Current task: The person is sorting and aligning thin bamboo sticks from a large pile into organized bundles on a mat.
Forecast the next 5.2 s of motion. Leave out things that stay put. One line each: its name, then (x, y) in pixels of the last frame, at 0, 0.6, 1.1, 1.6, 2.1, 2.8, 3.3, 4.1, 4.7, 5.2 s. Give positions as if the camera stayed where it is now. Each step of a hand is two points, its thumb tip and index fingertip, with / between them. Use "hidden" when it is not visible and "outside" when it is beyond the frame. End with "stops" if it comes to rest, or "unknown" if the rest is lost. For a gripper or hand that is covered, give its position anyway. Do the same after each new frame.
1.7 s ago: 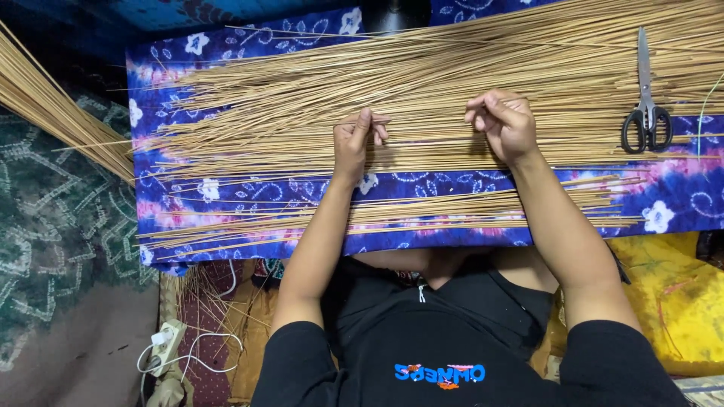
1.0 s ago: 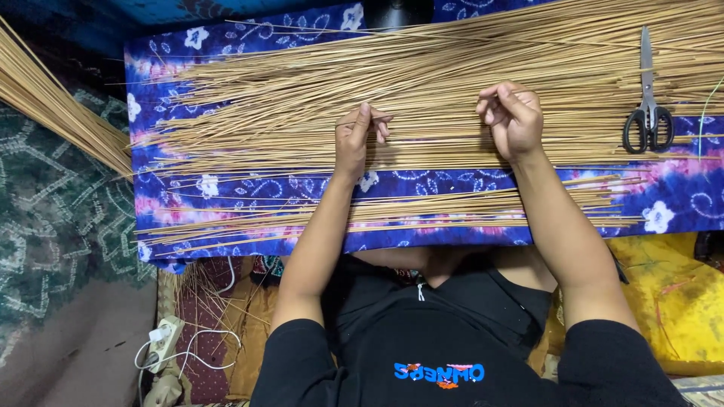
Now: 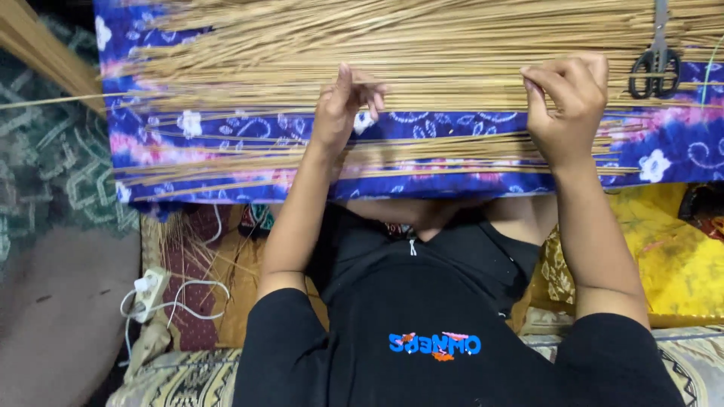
small bundle of bamboo sticks: (385, 158) (386, 153) (388, 153) (386, 156) (391, 166) (386, 181) (374, 152) (368, 139) (365, 140) (355, 142)
single thin bamboo stick: (345, 84) (370, 137) hidden hidden hidden hidden hidden hidden hidden hidden
left hand: (342, 69)/(380, 85) (362, 149)/(370, 140) (357, 153)/(363, 151) (379, 175)/(368, 146) (383, 184)/(371, 163) (365, 190)/(359, 178) (389, 157)/(385, 150) (424, 133)/(415, 136) (472, 139)/(462, 138) (471, 142)/(464, 143)
right hand: (528, 76)/(521, 73) (482, 133)/(478, 133) (482, 143)/(480, 141) (464, 174)/(472, 137) (471, 186)/(475, 154) (491, 191)/(494, 172) (496, 155)/(503, 140) (628, 100)/(582, 95) (619, 119)/(561, 81) (549, 154)/(550, 150)

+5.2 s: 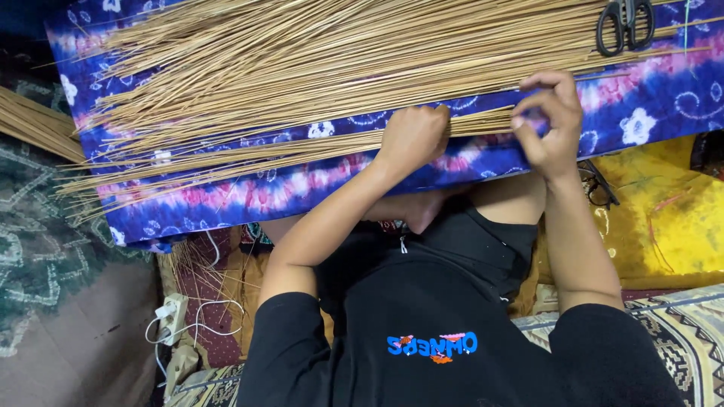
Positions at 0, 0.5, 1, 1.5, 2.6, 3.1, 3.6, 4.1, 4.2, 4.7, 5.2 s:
small bundle of bamboo sticks: (303, 150) (300, 153) (296, 155) (296, 154) (301, 146) (308, 148) (308, 148) (312, 151) (328, 151) (316, 159) (310, 150)
left hand: (437, 125)/(429, 127) (434, 122)/(430, 124) (434, 121)/(429, 126) (445, 120)/(438, 119) (422, 113)/(420, 106) (413, 119)/(407, 119) (417, 128)/(414, 127) (359, 132)/(348, 115) (361, 139)/(350, 121) (350, 152)/(343, 150) (342, 143)/(337, 140)
right hand: (517, 124)/(516, 119) (482, 122)/(486, 117) (515, 121)/(519, 119) (528, 90)/(518, 52) (531, 68)/(536, 110) (598, 69)/(530, 40) (472, 136)/(467, 94) (513, 117)/(516, 102) (502, 129)/(488, 93) (481, 135)/(471, 125) (465, 125)/(461, 118)

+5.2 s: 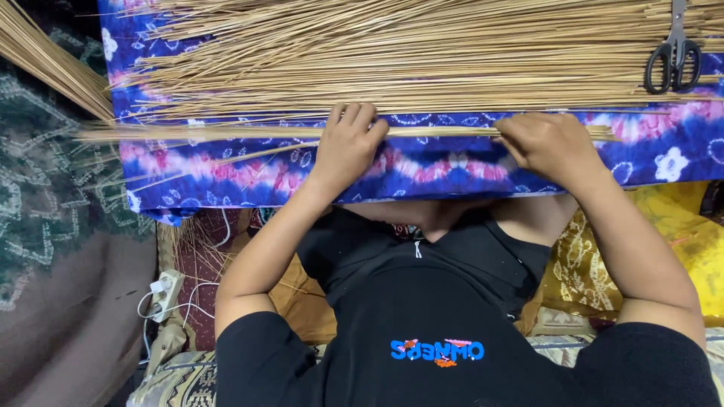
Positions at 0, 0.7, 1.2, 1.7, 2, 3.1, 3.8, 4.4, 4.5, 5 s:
small bundle of bamboo sticks: (348, 132) (355, 147) (359, 153) (356, 152) (347, 154) stops
single thin bamboo stick: hidden hidden hidden hidden hidden hidden (360, 29) (366, 19) (373, 20) (406, 39)
left hand: (383, 131)/(379, 126) (380, 153)/(386, 139) (384, 169)/(393, 137) (393, 161)/(393, 138) (403, 94)/(400, 83) (409, 65)/(409, 63) (383, 66)/(387, 62) (339, 24)/(352, 20) (334, 26)/(352, 19) (378, 38)/(394, 31)
right hand: (504, 133)/(501, 126) (518, 147)/(509, 131) (513, 157)/(507, 131) (507, 157)/(508, 134) (483, 91)/(485, 73) (448, 61)/(449, 57) (464, 33)/(455, 30) (468, 51)/(452, 38) (456, 52)/(448, 45) (475, 25)/(458, 25)

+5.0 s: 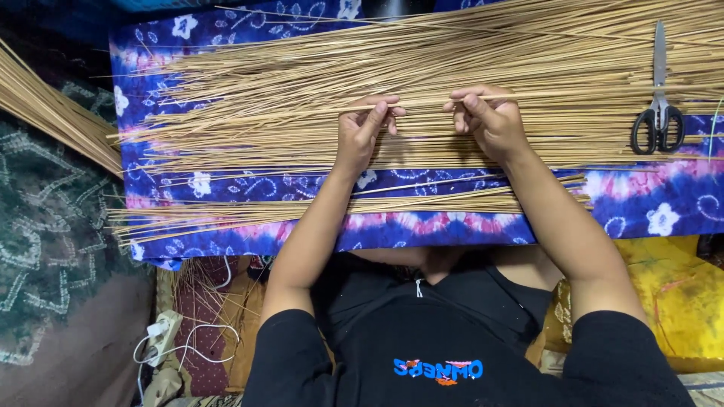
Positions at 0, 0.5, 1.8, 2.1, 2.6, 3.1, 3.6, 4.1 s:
left hand: (382, 104)/(396, 98) (393, 106)/(407, 107) (381, 98)/(392, 97) (384, 100)/(393, 99) (387, 102)/(396, 99) (383, 105)/(391, 101) (369, 98)/(379, 97) (365, 97)/(377, 109)
right hand: (469, 93)/(453, 92) (468, 98)/(454, 103) (469, 99)/(461, 90) (469, 98)/(463, 90) (471, 95)/(464, 92) (478, 93)/(469, 93) (487, 86)/(478, 85) (486, 87)/(478, 87)

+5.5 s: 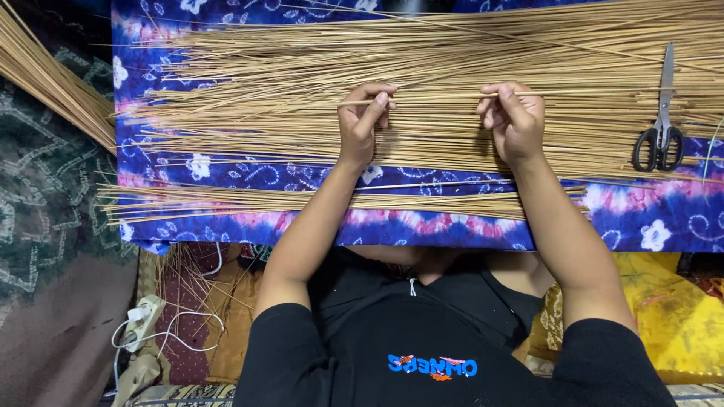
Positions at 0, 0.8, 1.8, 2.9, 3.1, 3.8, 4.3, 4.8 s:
single thin bamboo stick: (413, 98) (413, 102) (415, 112) (422, 123) (423, 125) (416, 131) (414, 126) (402, 123)
left hand: (385, 92)/(394, 89) (373, 91)/(385, 96) (357, 108)/(369, 107) (372, 120)/(381, 118) (370, 121)/(381, 121) (380, 128)/(387, 124) (376, 124)/(387, 118) (367, 123)/(378, 118)
right hand: (505, 86)/(487, 89) (498, 89)/(476, 94) (489, 99)/(473, 101) (484, 115)/(473, 115) (483, 119)/(469, 119) (482, 125)/(469, 124) (524, 116)/(509, 120) (503, 112)/(491, 113)

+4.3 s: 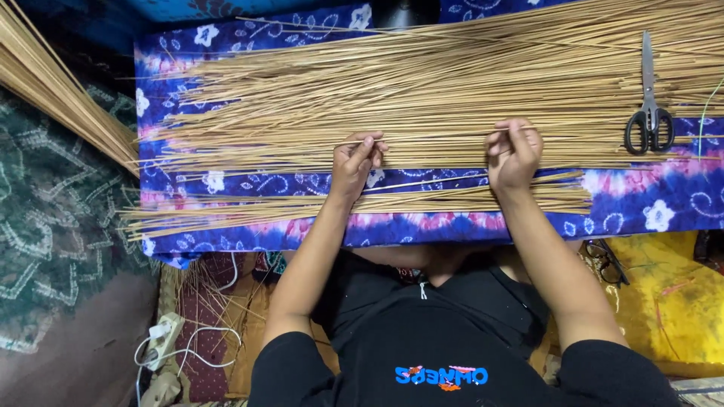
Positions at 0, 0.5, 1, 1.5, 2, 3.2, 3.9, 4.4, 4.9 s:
single thin bamboo stick: (407, 138) (395, 135) (387, 128) (386, 130) (380, 132) (363, 139) (368, 136) stops
left hand: (369, 139)/(380, 132) (360, 138)/(371, 132) (336, 129)/(347, 127) (333, 132)/(344, 127) (338, 137)/(349, 130) (351, 141)/(363, 136) (349, 137)/(360, 134) stops
right hand: (518, 121)/(502, 125) (496, 118)/(484, 120) (487, 121)/(480, 118) (493, 120)/(494, 115) (486, 125)/(488, 115) (478, 123)/(487, 118) (476, 125)/(486, 119) (478, 128)/(483, 119) (481, 129)/(477, 114)

